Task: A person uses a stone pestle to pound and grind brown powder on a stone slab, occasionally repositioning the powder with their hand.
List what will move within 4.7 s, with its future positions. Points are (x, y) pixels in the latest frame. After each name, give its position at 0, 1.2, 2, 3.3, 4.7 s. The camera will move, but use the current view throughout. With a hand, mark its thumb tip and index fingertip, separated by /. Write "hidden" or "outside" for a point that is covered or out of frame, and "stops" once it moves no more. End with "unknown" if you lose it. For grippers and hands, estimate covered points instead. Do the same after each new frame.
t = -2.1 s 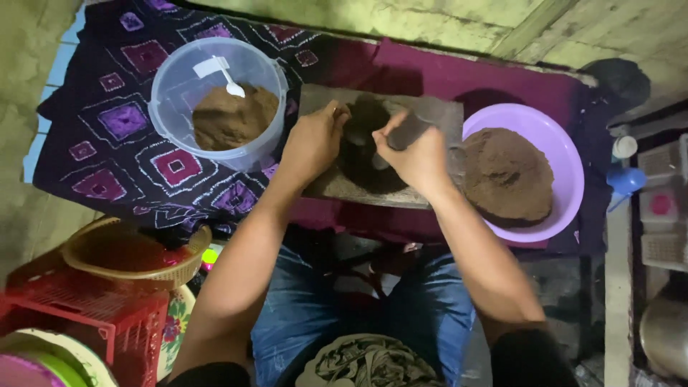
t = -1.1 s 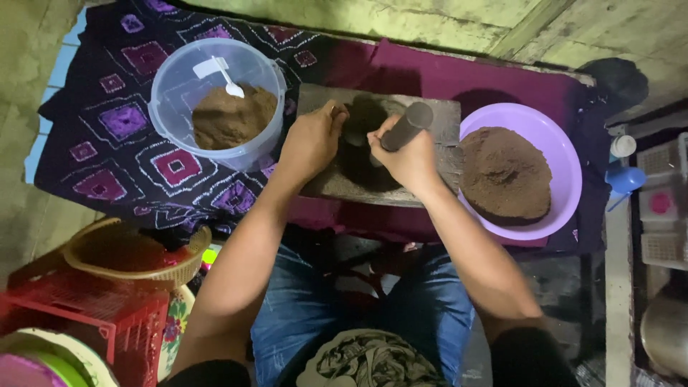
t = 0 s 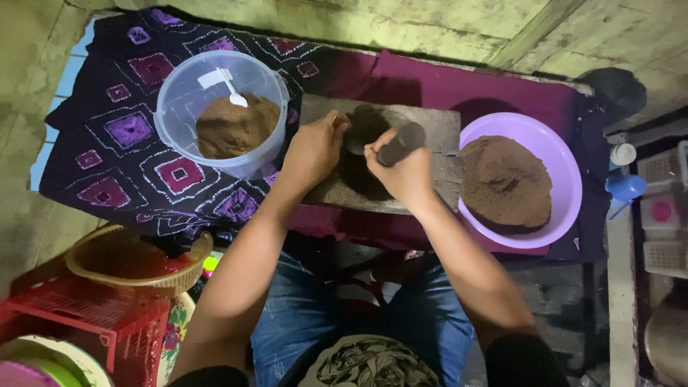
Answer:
dark stone pestle: (394, 149) (399, 150) (411, 154) (398, 158) (403, 148)
right hand: (370, 151)/(377, 150) (368, 146)/(374, 141) (392, 133)/(399, 149) (372, 139)/(377, 160) (383, 129)/(386, 149)

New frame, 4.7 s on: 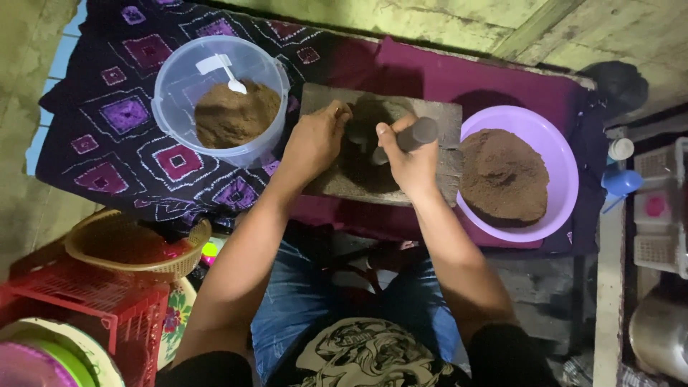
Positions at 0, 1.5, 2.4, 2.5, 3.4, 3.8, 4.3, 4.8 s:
dark stone pestle: (404, 142) (405, 143) (410, 145) (401, 144) (407, 141) (403, 145) (460, 139) (449, 137)
left hand: (347, 115)/(345, 117) (348, 117)/(345, 118) (347, 115)/(346, 120) (347, 115)/(345, 120) (350, 117)/(348, 120) (352, 118)/(349, 121) (364, 128)/(368, 126) (368, 142)/(377, 144)
right hand: (385, 123)/(388, 143) (385, 124)/(385, 145) (387, 126)/(391, 146) (382, 125)/(383, 147) (384, 122)/(389, 145) (380, 151)/(388, 149) (424, 122)/(434, 124) (414, 123)/(431, 123)

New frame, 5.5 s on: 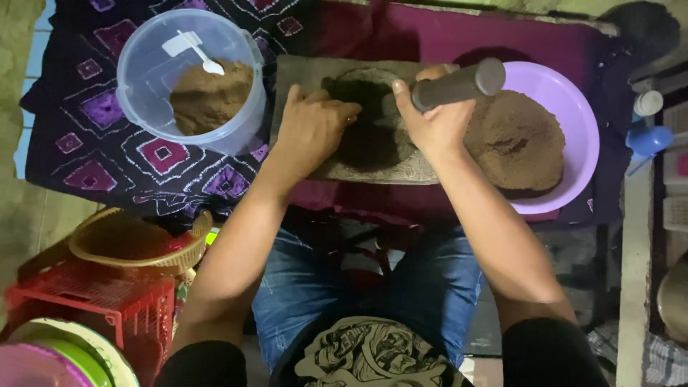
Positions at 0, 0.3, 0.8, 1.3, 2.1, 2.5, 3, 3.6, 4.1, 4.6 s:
left hand: (350, 115)/(355, 115) (355, 128)/(357, 128) (356, 122)/(353, 133) (338, 123)/(339, 131) (352, 114)/(352, 132) (344, 108)/(338, 125) (343, 133)/(343, 149) (354, 127)/(348, 141) (343, 106)/(346, 119) (351, 132)/(351, 141)

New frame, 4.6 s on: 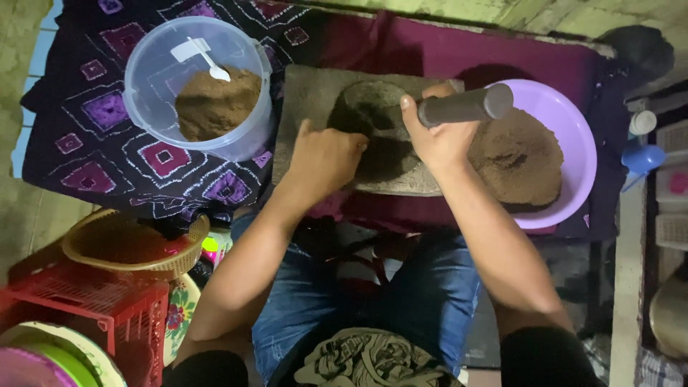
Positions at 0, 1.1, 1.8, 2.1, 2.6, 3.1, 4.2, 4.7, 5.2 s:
dark stone pestle: (441, 110) (418, 114) (422, 118) (403, 125) (402, 121) (398, 125) (412, 122) (411, 93) (411, 116)
left hand: (358, 142)/(358, 151) (334, 113)/(328, 114) (325, 106)/(330, 100) (322, 107)/(333, 98) (321, 105)/(330, 98) (324, 112)/(329, 112) (332, 119)/(327, 121) (324, 115)/(320, 124) (325, 114)/(324, 118)
right hand: (406, 96)/(421, 101) (388, 118)/(402, 118) (396, 103)/(412, 107) (380, 113)/(397, 119) (377, 108)/(391, 122) (374, 116)/(383, 120) (390, 100)/(399, 114) (389, 74)/(400, 88) (392, 95)/(400, 99)

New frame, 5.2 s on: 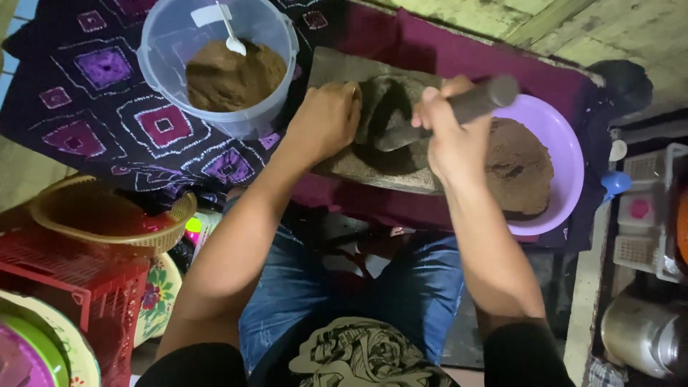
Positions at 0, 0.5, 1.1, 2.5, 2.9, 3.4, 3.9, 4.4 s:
dark stone pestle: (446, 114) (442, 128) (440, 122) (448, 133) (438, 142) (439, 149) (437, 136) (432, 140)
right hand: (430, 91)/(439, 96) (421, 109)/(435, 116) (420, 104)/(431, 111) (436, 110)/(448, 114) (424, 121)/(435, 124) (424, 129)/(434, 132) (424, 115)/(432, 116) (419, 119)/(426, 125)

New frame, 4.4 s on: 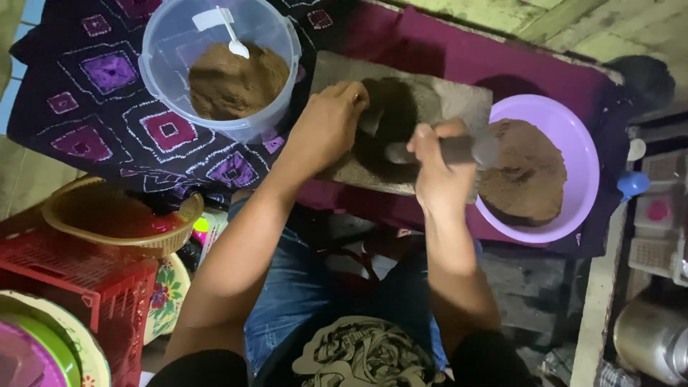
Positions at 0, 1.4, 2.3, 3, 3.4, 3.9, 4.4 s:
dark stone pestle: (439, 151) (428, 141) (462, 136) (438, 128) (449, 127) (464, 138) (456, 133)
right hand: (425, 129)/(433, 135) (405, 122)/(411, 134) (446, 111)/(457, 118) (415, 109)/(422, 123) (429, 103)/(442, 109) (444, 112)/(460, 118) (434, 108)/(447, 115)

